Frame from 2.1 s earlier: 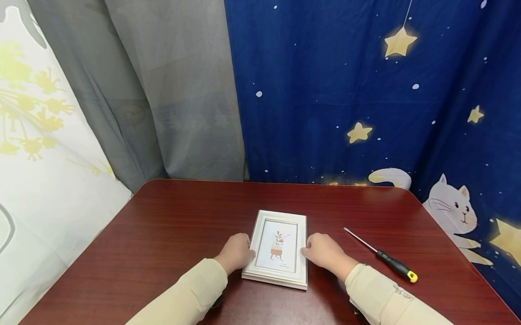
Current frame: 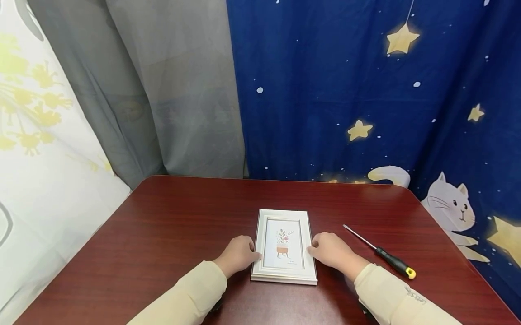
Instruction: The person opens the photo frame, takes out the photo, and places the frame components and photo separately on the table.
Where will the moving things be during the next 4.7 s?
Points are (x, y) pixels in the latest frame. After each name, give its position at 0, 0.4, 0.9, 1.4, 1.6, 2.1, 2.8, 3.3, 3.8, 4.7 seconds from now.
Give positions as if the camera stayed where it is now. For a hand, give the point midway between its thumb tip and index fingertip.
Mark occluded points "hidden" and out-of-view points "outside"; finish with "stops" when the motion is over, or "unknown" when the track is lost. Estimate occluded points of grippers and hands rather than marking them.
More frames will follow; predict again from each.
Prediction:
white picture frame: (283, 246) (284, 246) (284, 245) (284, 244) (284, 243) (286, 238) (283, 221) (282, 211) (282, 205) (282, 196)
left hand: (251, 257) (251, 260) (251, 261) (251, 260) (252, 259) (253, 254) (252, 235) (252, 223) (252, 214) (255, 206)
right hand: (308, 252) (310, 259) (310, 263) (310, 262) (310, 261) (312, 256) (309, 239) (307, 228) (305, 219) (304, 209)

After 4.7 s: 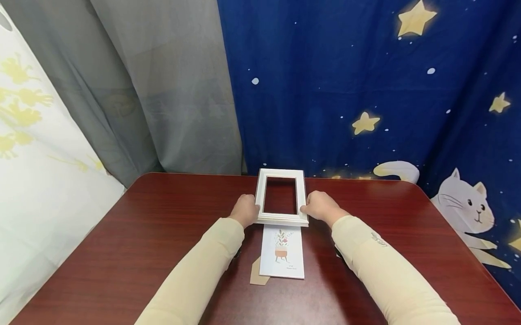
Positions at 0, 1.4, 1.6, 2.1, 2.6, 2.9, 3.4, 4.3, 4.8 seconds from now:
left hand: (252, 207) (254, 203) (254, 203) (255, 204) (254, 205) (254, 206) (255, 206) (245, 196) (245, 203)
right hand: (304, 210) (302, 206) (301, 206) (302, 208) (301, 209) (301, 209) (302, 209) (315, 202) (316, 215)

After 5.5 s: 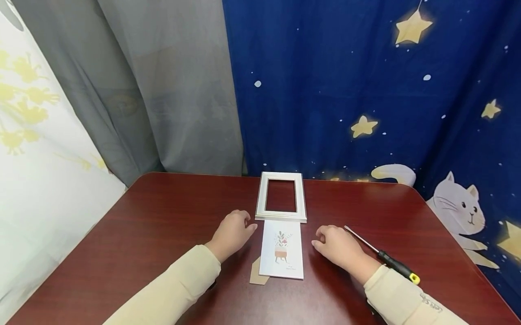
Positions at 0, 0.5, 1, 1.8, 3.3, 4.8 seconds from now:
clear plastic sheet: (281, 248) (281, 248) (281, 248) (282, 249) (268, 247) (236, 247)
left hand: (248, 225) (251, 245) (254, 251) (259, 253) (247, 248) (214, 254)
right hand: (312, 242) (304, 255) (301, 259) (298, 259) (283, 256) (249, 256)

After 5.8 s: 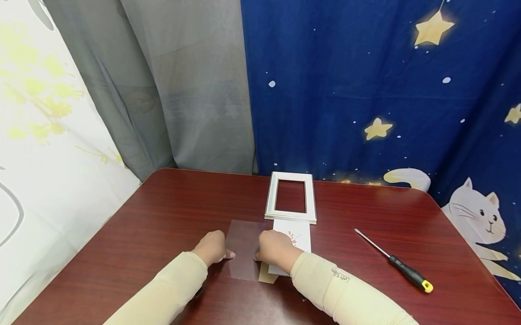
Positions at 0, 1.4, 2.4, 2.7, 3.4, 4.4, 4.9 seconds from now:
left hand: (223, 253) (238, 240) (261, 244) (264, 245) (268, 249) stops
right hand: (256, 259) (281, 238) (307, 249) (311, 252) (308, 255) stops

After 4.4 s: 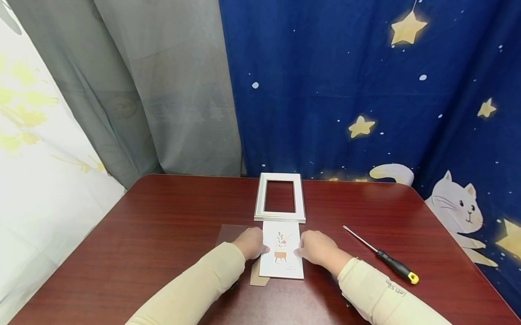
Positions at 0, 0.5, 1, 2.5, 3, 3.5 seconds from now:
potted plant photo: (281, 249) (281, 249) (281, 249) (291, 248) (300, 249) (312, 252)
left hand: (259, 249) (259, 249) (259, 249) (266, 246) (275, 248) (287, 250)
right hand: (297, 253) (297, 253) (296, 252) (309, 247) (318, 247) (330, 251)

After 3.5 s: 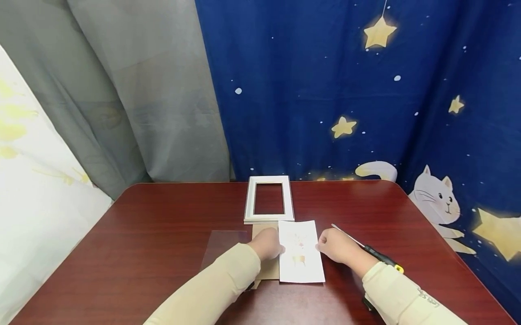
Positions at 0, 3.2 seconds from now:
potted plant photo: (300, 251) (317, 251)
left hand: (275, 251) (290, 246)
right hand: (318, 249) (332, 246)

